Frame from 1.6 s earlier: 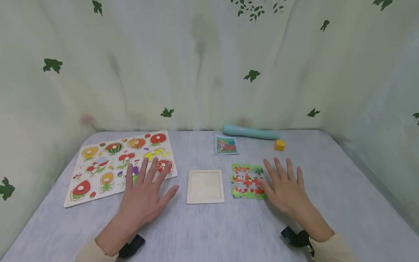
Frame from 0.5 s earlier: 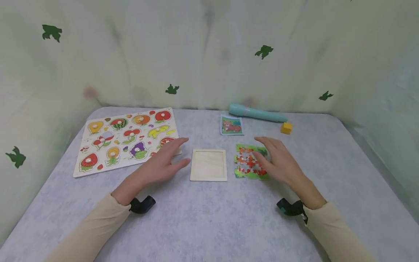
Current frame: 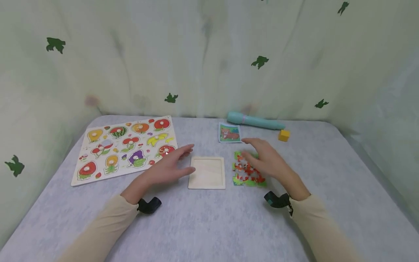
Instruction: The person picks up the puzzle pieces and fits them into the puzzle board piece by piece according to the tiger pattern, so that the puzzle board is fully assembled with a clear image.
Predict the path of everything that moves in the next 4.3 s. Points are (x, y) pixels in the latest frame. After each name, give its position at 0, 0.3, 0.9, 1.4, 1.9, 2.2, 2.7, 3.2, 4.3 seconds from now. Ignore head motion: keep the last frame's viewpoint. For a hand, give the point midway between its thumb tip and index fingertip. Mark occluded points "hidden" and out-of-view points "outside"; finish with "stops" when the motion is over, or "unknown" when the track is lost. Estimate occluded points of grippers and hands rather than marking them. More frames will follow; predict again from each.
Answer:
light green and orange corner puzzle piece: (239, 156) (239, 156) (239, 156) (239, 156) (238, 156) (238, 156) (238, 154) (238, 154) (229, 155)
left hand: (188, 157) (188, 167) (189, 175) (192, 177) stops
right hand: (236, 147) (235, 150) (234, 154) (234, 156) (234, 157) (234, 157) (235, 155) (235, 154) (226, 156)

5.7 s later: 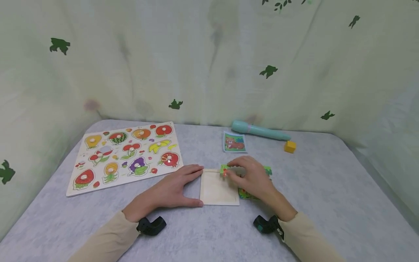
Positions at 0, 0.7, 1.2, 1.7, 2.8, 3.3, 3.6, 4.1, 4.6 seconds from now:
light green and orange corner puzzle piece: (225, 170) (218, 173) (213, 174) (210, 177) stops
right hand: (221, 170) (214, 173) (209, 175) (206, 177) (206, 178) (206, 177) (207, 177) (210, 180) (213, 182)

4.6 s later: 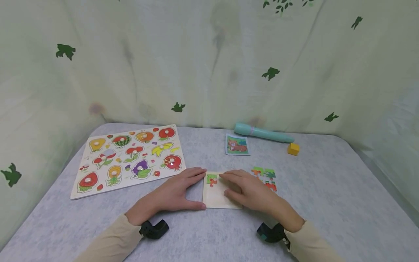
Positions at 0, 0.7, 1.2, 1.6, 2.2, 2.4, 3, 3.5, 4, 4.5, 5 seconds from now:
right hand: (216, 184) (224, 178) (231, 171) (239, 167) (244, 166) (244, 167) (245, 168) (246, 170) (245, 170) stops

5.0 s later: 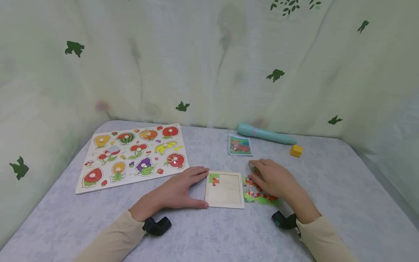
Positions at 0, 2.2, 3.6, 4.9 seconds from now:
green and orange edge puzzle piece: (255, 169) (258, 169) (225, 179) (221, 179)
right hand: (244, 171) (253, 170) (222, 180) (220, 184)

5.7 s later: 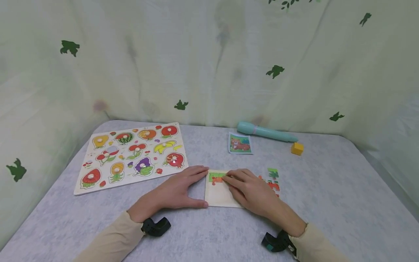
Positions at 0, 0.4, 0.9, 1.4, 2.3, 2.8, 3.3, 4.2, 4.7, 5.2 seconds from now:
right hand: (219, 183) (220, 184) (223, 186) (240, 175) (261, 166) (265, 165) (268, 167) (269, 170) (267, 173) (267, 174)

